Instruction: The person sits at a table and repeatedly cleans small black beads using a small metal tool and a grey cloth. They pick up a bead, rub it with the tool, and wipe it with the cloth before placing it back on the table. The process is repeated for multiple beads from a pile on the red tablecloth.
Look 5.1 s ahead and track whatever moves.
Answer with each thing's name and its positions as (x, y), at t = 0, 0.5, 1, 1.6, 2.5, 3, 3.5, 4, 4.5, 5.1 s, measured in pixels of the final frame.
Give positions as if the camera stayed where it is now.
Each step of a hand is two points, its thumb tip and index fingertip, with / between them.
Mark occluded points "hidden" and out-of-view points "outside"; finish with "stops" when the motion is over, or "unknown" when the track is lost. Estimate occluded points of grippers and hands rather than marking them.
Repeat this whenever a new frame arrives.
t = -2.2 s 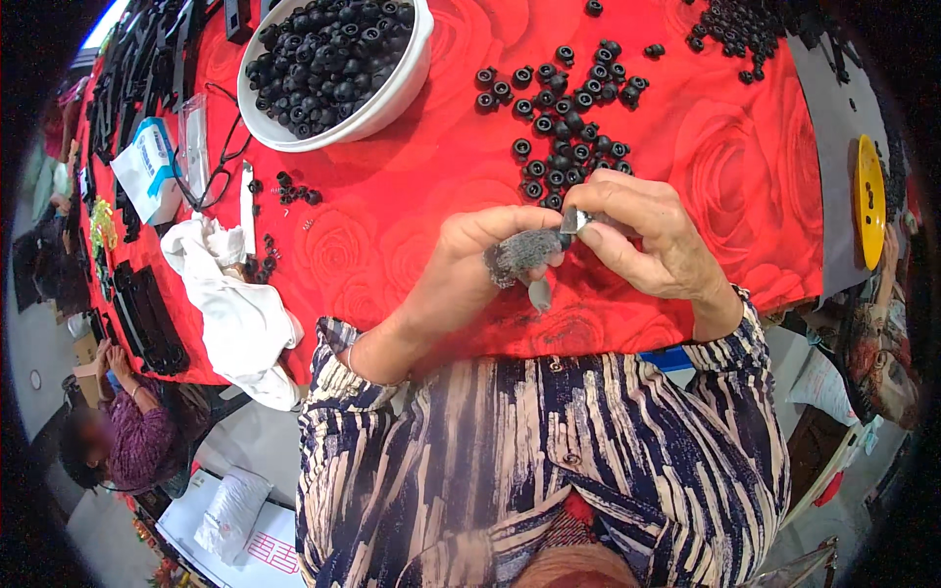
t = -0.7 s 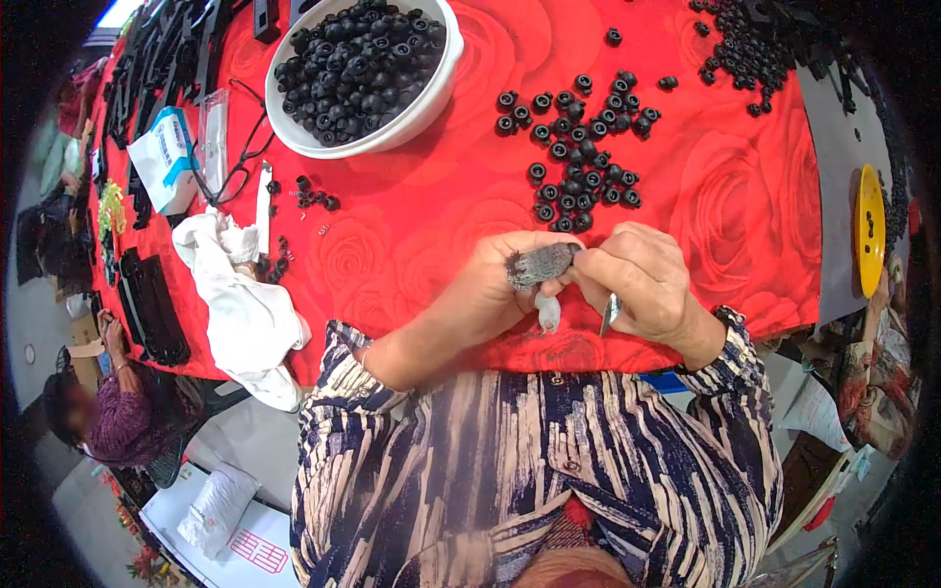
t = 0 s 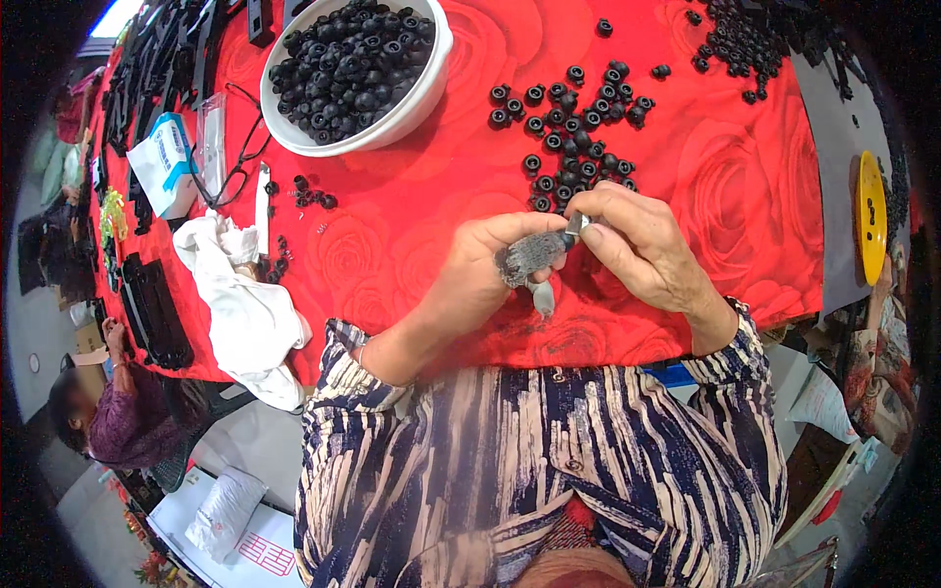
small metal blade tool: (576, 225) (575, 224) (572, 232) (574, 221) (586, 259) (607, 281) (587, 244) (600, 206) (606, 222) (610, 278)
black plastic bead: (532, 163) (532, 163) (532, 163) (532, 163) (532, 163) (532, 163) (532, 163) (517, 158) (537, 162) (570, 252)
left hand: (544, 250)/(566, 226) (544, 250)/(568, 229) (538, 243)/(563, 227) (534, 242)/(561, 223) (552, 246)/(571, 244) (541, 235)/(568, 229) (316, 105)/(311, 62) (497, 153)/(488, 144) (527, 166)/(533, 158) (550, 232)/(572, 240)
right hand: (590, 232)/(579, 216) (591, 232)/(580, 214) (588, 239)/(578, 223) (588, 231)/(581, 211) (583, 259)/(576, 224) (573, 248)/(583, 235) (567, 226)/(580, 218) (584, 191)/(595, 182) (581, 215)/(589, 197) (573, 272)/(572, 239)

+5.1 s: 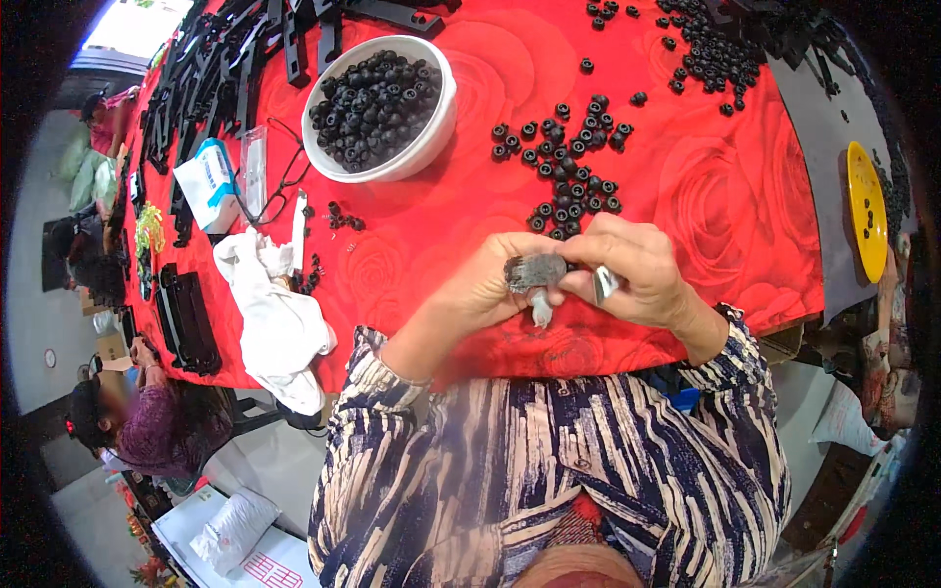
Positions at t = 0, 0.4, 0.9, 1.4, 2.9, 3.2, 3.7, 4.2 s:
small metal blade tool: (603, 284) (609, 304) (619, 311) (588, 236) (578, 245) (578, 248) (583, 263) (576, 241)
black plastic bead: (568, 265) (570, 270) (569, 264) (561, 253) (567, 257) (567, 261) (544, 226) (566, 251)
left hand: (550, 249)/(572, 256) (556, 276)/(578, 264) (557, 271)/(577, 259) (546, 269)/(564, 244) (543, 262)/(567, 248) (546, 264)/(567, 251) (526, 238)/(543, 217) (545, 257)/(565, 236)
right hand: (570, 282)/(566, 250) (570, 291)/(569, 251) (574, 285)/(582, 257) (593, 251)/(579, 224) (584, 256)/(575, 237) (586, 259)/(576, 240) (582, 277)/(573, 256) (587, 254)/(577, 228)

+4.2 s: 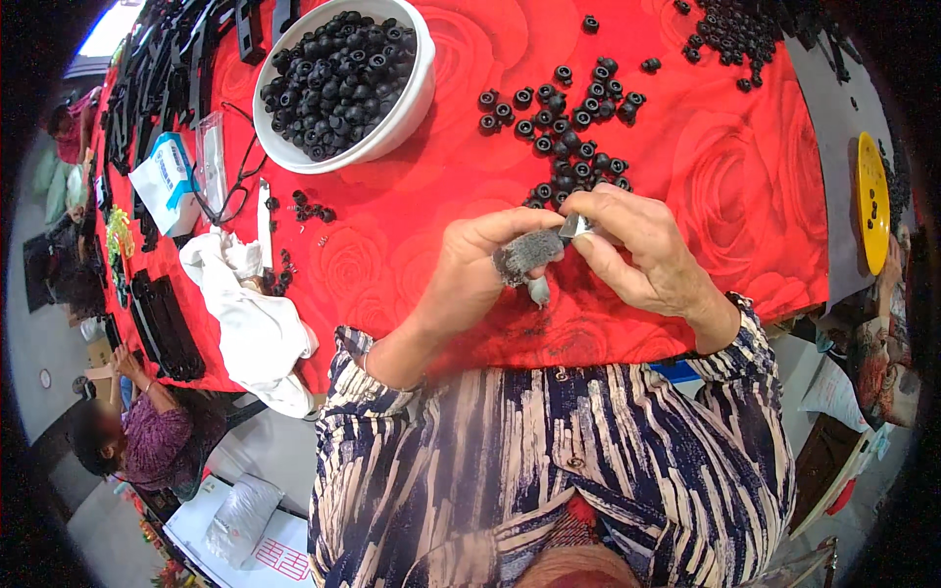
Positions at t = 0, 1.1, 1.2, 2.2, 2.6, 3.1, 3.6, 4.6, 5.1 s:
small metal blade tool: (575, 226) (599, 244) (580, 270) (601, 225) (605, 285) (613, 298) (591, 227) (569, 232) (571, 232)
black plastic bead: (563, 237) (552, 222) (569, 256) (560, 236) (561, 261) (561, 253) (554, 238) stops
left hand: (539, 244)/(561, 220) (529, 231)/(547, 211) (546, 255)/(567, 241) (556, 246)/(561, 217) (541, 254)/(561, 255) (543, 255)/(566, 243) (542, 255)/(560, 228) stops
right hand: (586, 242)/(575, 213) (577, 273)/(567, 229) (575, 271)/(565, 226) (561, 233)/(573, 216) (565, 286)/(558, 258) (569, 277)/(567, 247) (598, 241)/(586, 215) (583, 241)/(574, 224) (582, 245)/(574, 225)

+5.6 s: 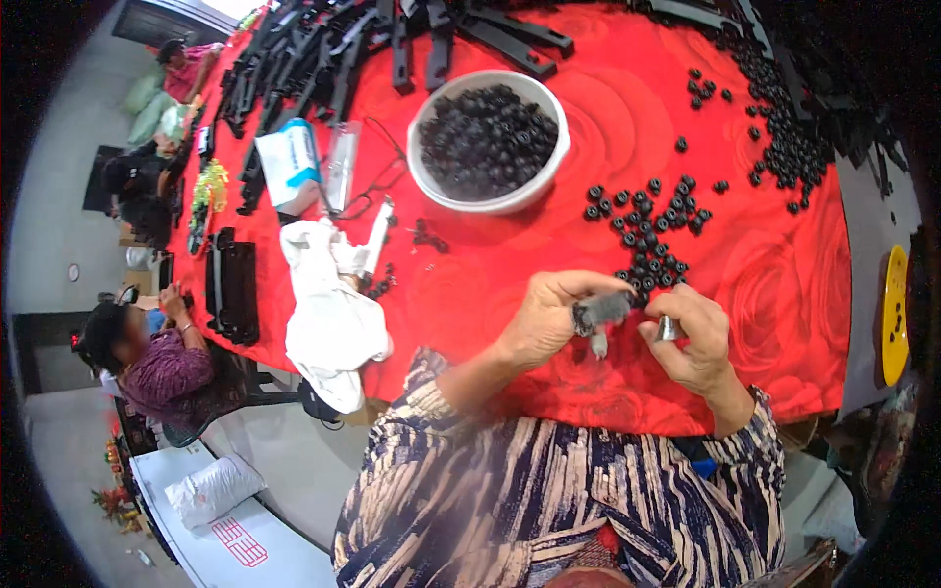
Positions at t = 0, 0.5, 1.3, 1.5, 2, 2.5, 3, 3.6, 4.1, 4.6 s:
small metal blade tool: (668, 328) (655, 321) (653, 310) (658, 299) (656, 284) (698, 257) (686, 243) (674, 253) (655, 301) (672, 334)
black plastic bead: (622, 276) (622, 276) (622, 276) (622, 276) (622, 276) (622, 276) (619, 264) (612, 264) (627, 297) (635, 328)
left hand: (600, 299)/(618, 284) (473, 188)/(449, 156) outside outside outside (552, 400)/(565, 381) (610, 267)/(612, 245) (606, 265)/(611, 242) (603, 269)/(622, 276) (622, 318)/(636, 319)
right hand: (642, 331)/(651, 311) (641, 327)/(648, 309) (639, 317)/(644, 300) (643, 308)/(649, 290) (645, 287)/(652, 277) (671, 256)/(680, 244) (671, 246)/(680, 233) (657, 256)/(665, 241) (628, 313)/(633, 279) (637, 335)/(634, 317)

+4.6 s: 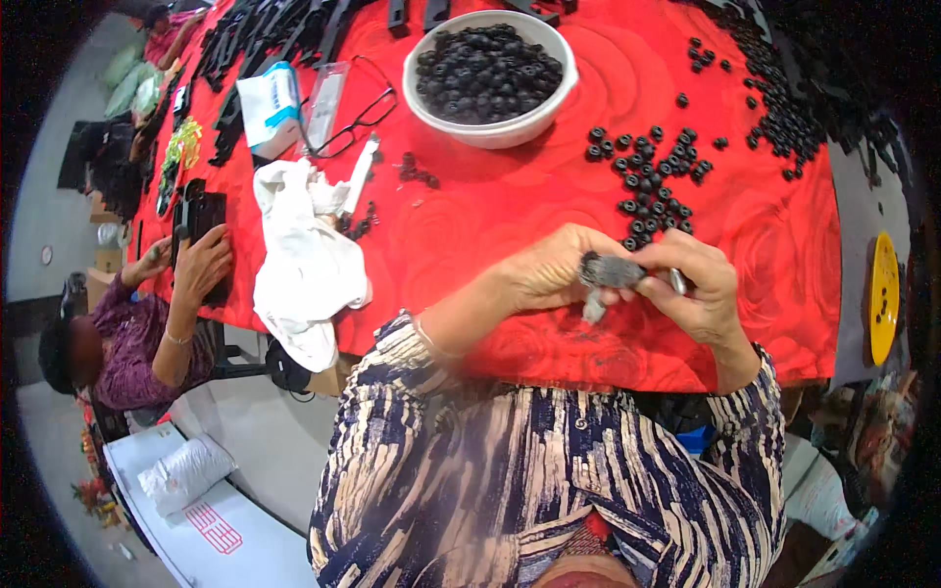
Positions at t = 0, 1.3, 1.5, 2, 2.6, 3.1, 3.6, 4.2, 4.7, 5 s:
small metal blade tool: (678, 281) (684, 249) (670, 242) (656, 245) (655, 247) (649, 251) (632, 278) (652, 243) (647, 254) (655, 243)
black plastic bead: (641, 272) (648, 244) (650, 244) (655, 249) (652, 250) (648, 250) (637, 230) (652, 245) stops
left hand: (623, 265)/(636, 269) (622, 253)/(644, 237) (623, 252)/(644, 234) (625, 256)/(645, 242) (623, 256)/(642, 245) (626, 251)/(640, 254) (621, 238)/(633, 239) (628, 245)/(641, 246) stops
right hand: (640, 283)/(639, 261) (678, 260)/(669, 239) (677, 249)/(664, 237) (665, 257)/(659, 242) (663, 258)/(658, 244) (657, 260)/(653, 248) (646, 277)/(643, 265) (658, 255)/(654, 242) (655, 264)/(651, 250) (660, 256)/(657, 242)

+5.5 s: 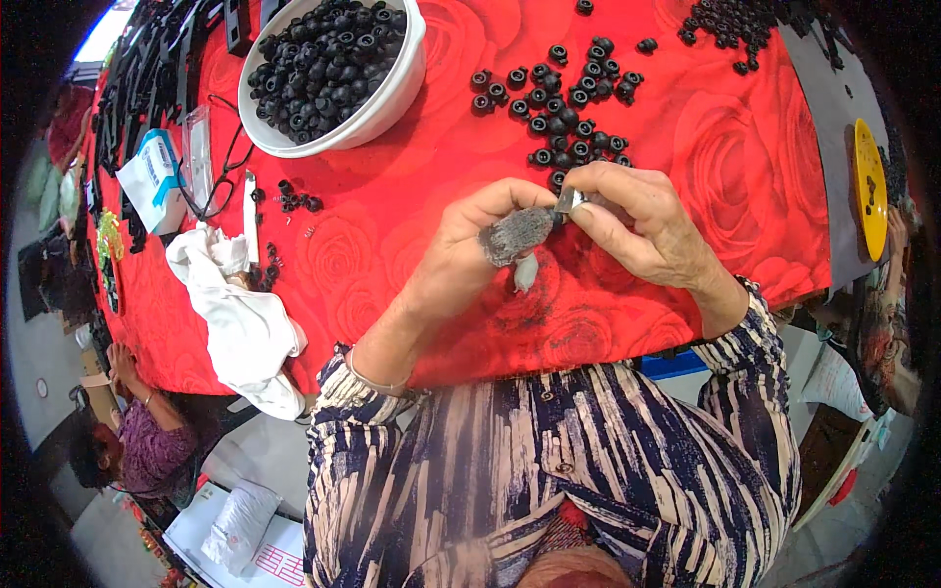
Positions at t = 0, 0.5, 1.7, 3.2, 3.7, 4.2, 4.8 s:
small metal blade tool: (569, 200) (569, 200) (575, 229) (581, 316) (568, 200) (565, 203) (565, 221)
black plastic bead: (556, 216) (556, 216) (528, 192) (532, 201) (550, 216) (551, 221) (552, 227)
left hand: (538, 216)/(555, 211) (536, 216)/(556, 208) (517, 210)/(532, 190) (528, 228)/(542, 191) (520, 218)/(550, 195) (524, 224)/(552, 200) (529, 231)/(550, 209)
right hand: (580, 215)/(574, 196) (580, 216)/(571, 195) (579, 242)/(573, 222) (574, 278)/(566, 257) (581, 208)/(570, 190) (579, 213)/(573, 198) (577, 236)/(567, 217)

